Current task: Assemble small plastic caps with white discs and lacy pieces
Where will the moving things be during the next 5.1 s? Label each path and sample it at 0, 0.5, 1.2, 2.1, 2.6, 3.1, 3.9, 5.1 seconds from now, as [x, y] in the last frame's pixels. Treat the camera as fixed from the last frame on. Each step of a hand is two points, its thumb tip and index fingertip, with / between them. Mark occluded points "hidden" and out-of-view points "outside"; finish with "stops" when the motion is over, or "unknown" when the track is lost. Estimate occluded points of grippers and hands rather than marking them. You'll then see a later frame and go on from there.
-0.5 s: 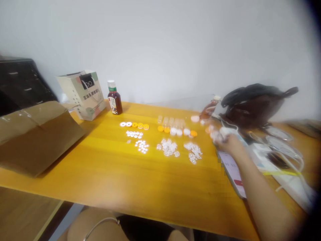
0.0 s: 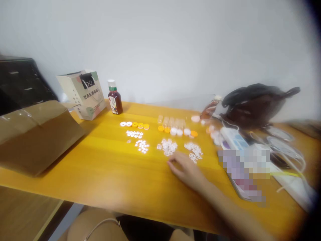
large white plastic disc: [123, 125] [123, 125] [123, 125] [123, 125] [123, 123] [150, 141] [159, 161] [160, 161]
right hand: [172, 162]/[171, 164] [166, 166]/[166, 169] [166, 167]/[167, 170] [167, 165]/[166, 167] [168, 165]/[167, 168] [168, 164]/[166, 167] [167, 165]/[165, 166] [166, 161]/[165, 163]

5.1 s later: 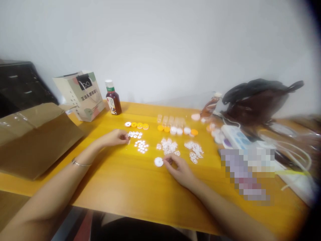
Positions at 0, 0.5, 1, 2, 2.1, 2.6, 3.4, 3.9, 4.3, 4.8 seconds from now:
left hand: [127, 141]/[128, 142] [123, 149]/[124, 149] [124, 149]/[125, 150] [160, 156]/[159, 156] [160, 156]/[159, 156] [158, 159]/[162, 157] [159, 162]/[160, 161] [156, 163]/[162, 160] [154, 165]/[162, 161] [152, 166]/[162, 162]

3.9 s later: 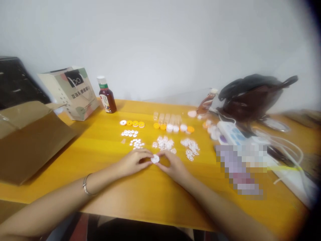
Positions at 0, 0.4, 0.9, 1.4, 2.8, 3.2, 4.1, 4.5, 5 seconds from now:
left hand: [151, 162]/[157, 158] [149, 164]/[158, 160] [147, 165]/[157, 160] [148, 164]/[154, 162] [154, 128]/[156, 126] [138, 140]/[141, 140] [147, 147]/[150, 150] [150, 156]/[153, 156] [153, 159]/[154, 160]

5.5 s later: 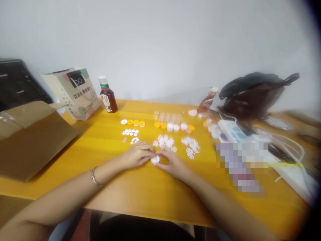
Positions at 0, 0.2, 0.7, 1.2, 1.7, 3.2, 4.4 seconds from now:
left hand: [152, 157]/[157, 158] [151, 160]/[157, 159] [147, 161]/[156, 159] [141, 140]/[145, 140] [136, 139]/[134, 141] [155, 163]/[156, 164] [152, 161]/[155, 162]

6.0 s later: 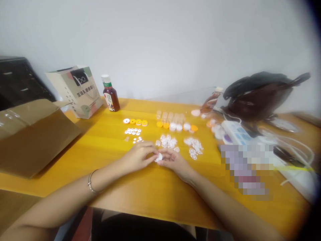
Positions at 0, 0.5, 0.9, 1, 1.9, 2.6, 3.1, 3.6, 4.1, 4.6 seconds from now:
large white plastic disc: [159, 158] [158, 156] [157, 157] [157, 157] [162, 152] [162, 154] hidden hidden hidden hidden
orange plastic cap: [160, 125] [160, 124] [159, 124] [161, 127] [154, 147] [157, 153] [157, 155] [156, 157] [156, 160] [156, 161]
left hand: [157, 157]/[159, 157] [160, 126]/[161, 123] [161, 127]/[163, 121] [159, 130]/[163, 122] [152, 150]/[156, 141] [157, 158]/[161, 148] [157, 159]/[161, 151] [157, 162]/[164, 151] [157, 166]/[164, 156] [156, 167]/[163, 155]
right hand: [159, 163]/[158, 153] [158, 163]/[158, 153] [158, 165]/[158, 153] [158, 165]/[158, 153] [160, 157]/[163, 149] [158, 159]/[160, 152] [158, 160]/[159, 153] [158, 161]/[158, 153] [159, 158]/[162, 154] [204, 139]/[207, 140]

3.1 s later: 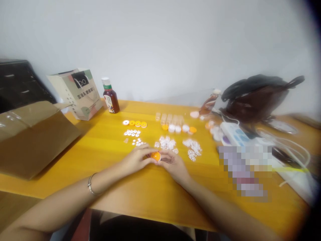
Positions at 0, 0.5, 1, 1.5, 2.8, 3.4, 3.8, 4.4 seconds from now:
orange plastic cap: [156, 157] [155, 158] [154, 161] [154, 163] [156, 167] stops
white lacy plastic wheel: hidden hidden hidden hidden [163, 140] [164, 144] [162, 146] [161, 146]
left hand: [156, 160]/[160, 152] [155, 163]/[162, 152] [156, 167]/[163, 157] [154, 168]/[162, 157] [157, 163]/[160, 152] [160, 147]/[157, 149] [154, 146]/[158, 147] [154, 148]/[156, 144]
right hand: [156, 162]/[158, 154] [156, 163]/[157, 154] [158, 160]/[161, 156] [202, 140]/[205, 141] [165, 141]/[166, 144] [164, 146]/[167, 149] [163, 148]/[166, 152] [162, 149]/[165, 147]

